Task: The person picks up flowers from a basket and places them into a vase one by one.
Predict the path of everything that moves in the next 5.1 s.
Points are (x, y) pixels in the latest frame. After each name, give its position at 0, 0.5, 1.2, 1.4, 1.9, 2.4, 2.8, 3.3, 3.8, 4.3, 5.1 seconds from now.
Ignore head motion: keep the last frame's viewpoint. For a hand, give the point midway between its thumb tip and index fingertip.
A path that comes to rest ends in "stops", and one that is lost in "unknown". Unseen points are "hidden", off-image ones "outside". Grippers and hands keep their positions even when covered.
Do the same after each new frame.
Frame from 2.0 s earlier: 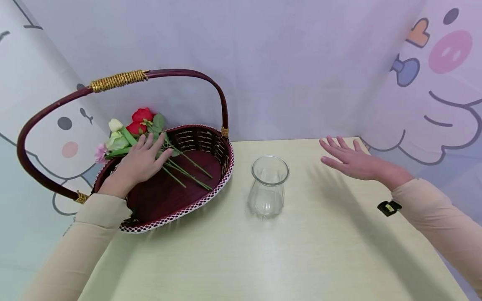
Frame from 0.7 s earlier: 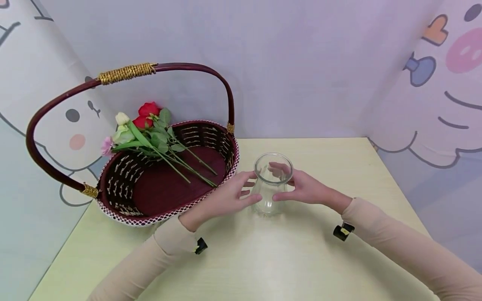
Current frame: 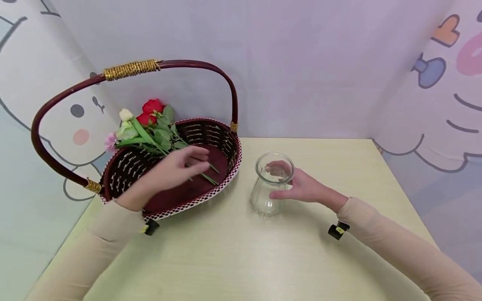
white tulip: (154, 144) (154, 144) (154, 144) (154, 144) (154, 144) (158, 143) (164, 141) (162, 140) (156, 129) (172, 129) (181, 125)
left hand: (207, 160) (155, 146) (166, 156) (168, 156) (168, 157) (168, 157) (171, 154) (171, 152) (165, 135) (176, 136) (181, 140)

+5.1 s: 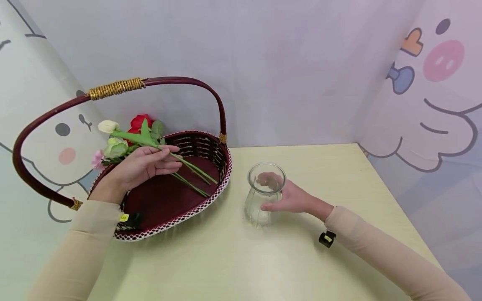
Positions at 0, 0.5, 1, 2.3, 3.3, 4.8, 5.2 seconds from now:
white tulip: (158, 146) (166, 141) (182, 140) (224, 137) (262, 143) (284, 175) (283, 174)
left hand: (169, 153) (182, 147) (200, 145) (242, 146) (273, 161) (279, 187) (278, 185)

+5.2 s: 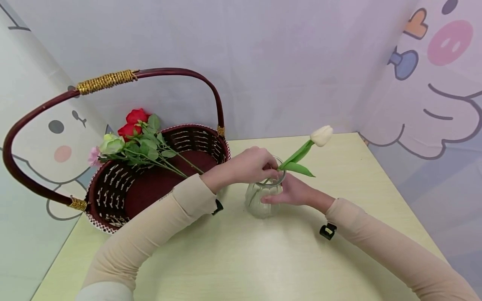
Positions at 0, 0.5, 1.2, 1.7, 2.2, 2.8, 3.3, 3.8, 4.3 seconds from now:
left hand: (278, 178) (278, 179) (247, 163) (189, 145) (171, 141) (175, 150) (179, 152) stops

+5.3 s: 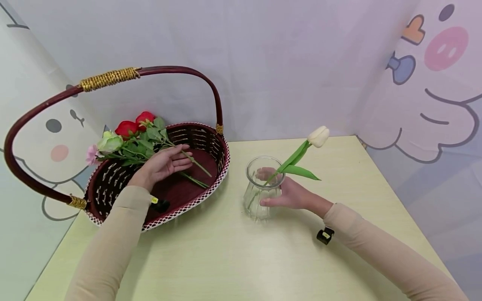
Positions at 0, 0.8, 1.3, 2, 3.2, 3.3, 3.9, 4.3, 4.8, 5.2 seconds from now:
red rose: (169, 140) (170, 137) (172, 133) (175, 131) (190, 127) (190, 127) (202, 131) (214, 129) (230, 130) (244, 136)
left hand: (183, 146) (187, 148) (189, 140) (186, 132) (213, 132) (215, 133) (231, 140) (244, 141) (257, 146) (266, 161)

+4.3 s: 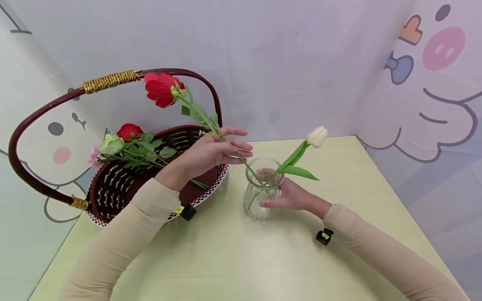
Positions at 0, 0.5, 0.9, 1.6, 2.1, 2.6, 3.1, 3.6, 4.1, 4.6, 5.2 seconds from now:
red rose: (213, 130) (229, 130) (242, 136) (261, 137) (269, 141) (270, 142) (278, 148) (285, 150) (286, 150) (281, 142) (281, 142)
left hand: (243, 141) (256, 146) (265, 161) (271, 157) (273, 168) (273, 171) (274, 172) (274, 171) (277, 158) (270, 154) (248, 153)

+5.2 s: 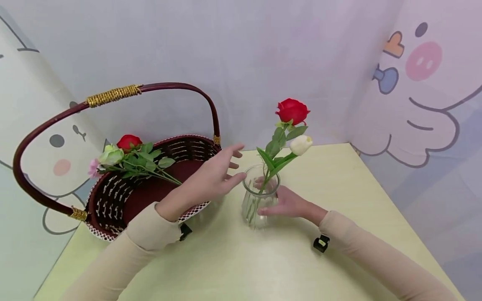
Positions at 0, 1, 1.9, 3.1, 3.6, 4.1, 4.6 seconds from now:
left hand: (245, 161) (157, 146) (154, 158) (163, 162) (162, 162) (164, 162) (165, 166)

